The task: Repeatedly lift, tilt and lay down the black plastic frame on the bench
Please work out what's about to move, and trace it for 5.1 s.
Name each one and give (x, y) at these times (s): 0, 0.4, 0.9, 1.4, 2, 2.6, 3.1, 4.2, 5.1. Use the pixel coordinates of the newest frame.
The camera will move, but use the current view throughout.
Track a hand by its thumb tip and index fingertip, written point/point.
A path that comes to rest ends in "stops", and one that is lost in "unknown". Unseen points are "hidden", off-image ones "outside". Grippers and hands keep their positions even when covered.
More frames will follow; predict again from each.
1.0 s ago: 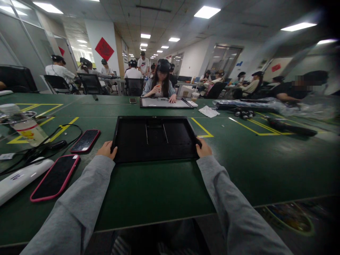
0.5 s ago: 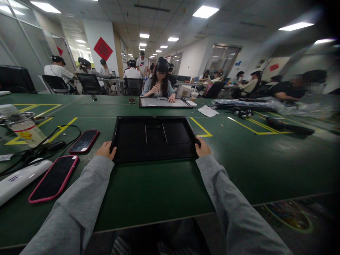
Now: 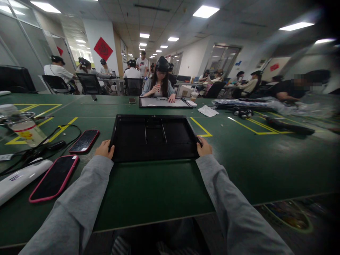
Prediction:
black plastic monitor bezel frame: (155, 137) (154, 131) (159, 118) (155, 135) (154, 138) (153, 125) (155, 132) (153, 135) (167, 132)
black monitor back cover: (155, 138) (155, 138) (155, 138) (155, 138) (154, 139) (153, 125) (155, 132) (153, 140) (167, 133)
left hand: (114, 145)/(113, 140) (112, 142)/(109, 133) (108, 142)/(98, 130) (115, 144)/(114, 138) (114, 147)/(113, 143) (121, 129)/(117, 126) (115, 139)/(112, 135) (107, 146)/(103, 138) (133, 139)/(131, 134)
right hand: (198, 143)/(197, 136) (201, 140)/(202, 133) (218, 136)/(225, 127) (201, 141)/(201, 134) (196, 144)/(196, 136) (188, 131)/(188, 125) (193, 140)/(192, 132) (200, 145)/(201, 135) (206, 136)/(204, 130)

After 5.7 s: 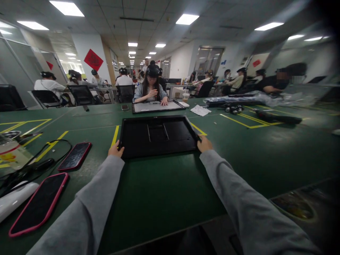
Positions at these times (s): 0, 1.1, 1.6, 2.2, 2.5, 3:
black plastic monitor bezel frame: (158, 137) (143, 136) (144, 143) stops
black monitor back cover: (158, 137) (145, 143) stops
left hand: (124, 148)/(119, 141) (101, 152)/(104, 144) (104, 155)/(103, 146) (102, 156)/(100, 147) stops
right hand: (200, 140)/(198, 135) (191, 140)/(191, 131) (187, 145)/(186, 137) (188, 143)/(186, 136) (187, 143)/(186, 136) (186, 146)/(184, 137)

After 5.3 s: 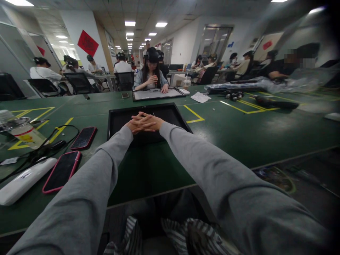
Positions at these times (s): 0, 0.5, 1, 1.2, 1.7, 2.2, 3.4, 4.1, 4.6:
right hand: (144, 129)/(133, 133) (144, 122)/(132, 127) (152, 111)/(150, 99) (170, 113)/(177, 100) (186, 127)/(186, 122) (186, 127)/(186, 121) (186, 127)/(184, 120) (190, 120)/(188, 117) (176, 136)/(172, 140)

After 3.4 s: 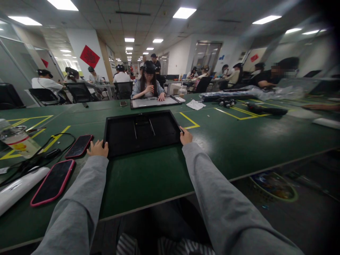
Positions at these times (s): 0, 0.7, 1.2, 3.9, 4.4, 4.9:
left hand: (107, 142)/(105, 140) (100, 138)/(102, 135) (119, 148)/(123, 158) unknown
right hand: (181, 133)/(180, 126) (184, 127)/(183, 123) (171, 143)/(168, 146) (135, 154)/(135, 144) (139, 151)/(138, 148) (177, 127)/(178, 128)

